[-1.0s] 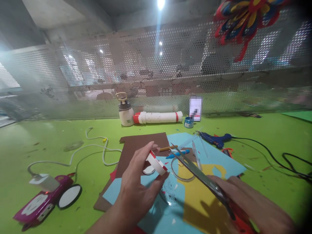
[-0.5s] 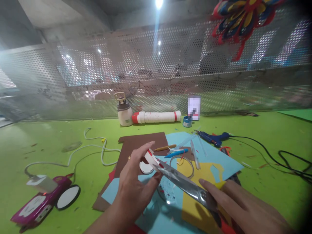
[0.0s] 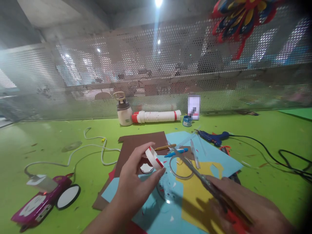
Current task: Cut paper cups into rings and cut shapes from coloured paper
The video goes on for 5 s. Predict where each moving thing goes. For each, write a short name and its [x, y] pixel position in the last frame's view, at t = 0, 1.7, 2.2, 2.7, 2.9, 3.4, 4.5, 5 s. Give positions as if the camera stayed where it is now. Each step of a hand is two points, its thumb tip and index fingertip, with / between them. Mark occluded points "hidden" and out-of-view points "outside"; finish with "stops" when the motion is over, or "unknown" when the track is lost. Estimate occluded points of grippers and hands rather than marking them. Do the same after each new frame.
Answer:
white paper cup base with red markings: [155, 158] [151, 159] [149, 154] [144, 154] [145, 154] [151, 157] [178, 187] [188, 199]
large scissors with red and yellow handles: [213, 189] [230, 203] [225, 196] [220, 188] [220, 195] [247, 217] stops
left hand: [161, 167]/[154, 145] [158, 167]/[152, 143] [157, 161]/[148, 141] [155, 161]/[141, 143] [155, 160]/[143, 142] [159, 163]/[152, 146] [181, 202]/[174, 170] [189, 222]/[182, 180]
right hand: [216, 204]/[204, 185] [236, 200]/[220, 192] unknown

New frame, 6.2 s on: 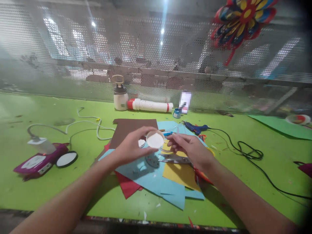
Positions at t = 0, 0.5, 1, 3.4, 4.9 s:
white paper cup base with red markings: [155, 140] [127, 135] [125, 141] [139, 147] [139, 147]
large scissors with red and yellow handles: [188, 161] [188, 161] [188, 161] [204, 141] [199, 169]
yellow paper sheet with cutouts: [178, 167] [178, 167] [178, 167] [181, 165] [161, 152]
left hand: [157, 149]/[157, 131] [129, 140]/[129, 131] [127, 147]/[127, 133] [159, 158]/[161, 165] [147, 132]/[145, 133]
right hand: [172, 136]/[167, 141] [170, 145]/[170, 145] [169, 143]/[170, 142] [205, 142]/[204, 138] unknown

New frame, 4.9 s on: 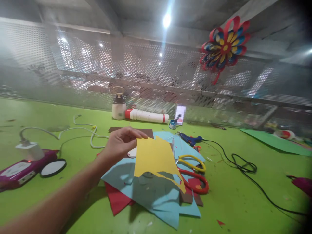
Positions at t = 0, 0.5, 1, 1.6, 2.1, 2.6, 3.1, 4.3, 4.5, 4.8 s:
yellow paper sheet with cutouts: [156, 160] [164, 168] [164, 163] [163, 170] [163, 164] [162, 164] [161, 167] [152, 185] [152, 186] [153, 188]
left hand: [143, 139]/[141, 139] [148, 149]/[148, 148] [145, 148]/[147, 148] [144, 150]/[149, 146] [138, 129]/[149, 135] [153, 149]/[158, 147] [151, 149]/[154, 147] [151, 151]/[147, 160] [153, 156]/[143, 166] [153, 165]/[152, 170]

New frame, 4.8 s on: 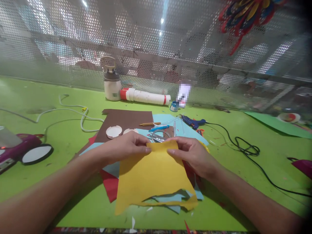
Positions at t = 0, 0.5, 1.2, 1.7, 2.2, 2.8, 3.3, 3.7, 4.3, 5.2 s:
yellow paper sheet with cutouts: [152, 174] [153, 180] [152, 184] [152, 189] [152, 192] [151, 191] [153, 189] [154, 188] [159, 189] [162, 177]
left hand: [153, 152]/[152, 157] [153, 144]/[153, 157] [158, 160]/[156, 167] [160, 154]/[149, 163] [161, 161]/[156, 168] [161, 161]/[155, 169] [160, 160]/[156, 167] [159, 159]/[151, 166] [163, 158]/[154, 166] [161, 155]/[147, 159]
right hand: [168, 152]/[163, 143] [169, 154]/[165, 152] [166, 153]/[161, 151] [168, 156]/[163, 156] [170, 157]/[164, 158] [171, 155]/[164, 150] [163, 157]/[166, 160] [163, 155]/[166, 157] [163, 157]/[168, 157] [173, 140]/[175, 145]

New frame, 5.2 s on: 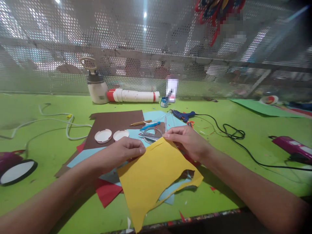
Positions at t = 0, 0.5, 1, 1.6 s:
yellow paper sheet with cutouts: [154, 174] [154, 178] [151, 183] [150, 186]
left hand: [150, 152]/[138, 159] [149, 149]/[143, 159] [151, 155]/[146, 163] [150, 154]/[145, 162]
right hand: [162, 136]/[165, 141] [159, 140]/[162, 144] [162, 129]/[161, 143] [157, 143]/[160, 149]

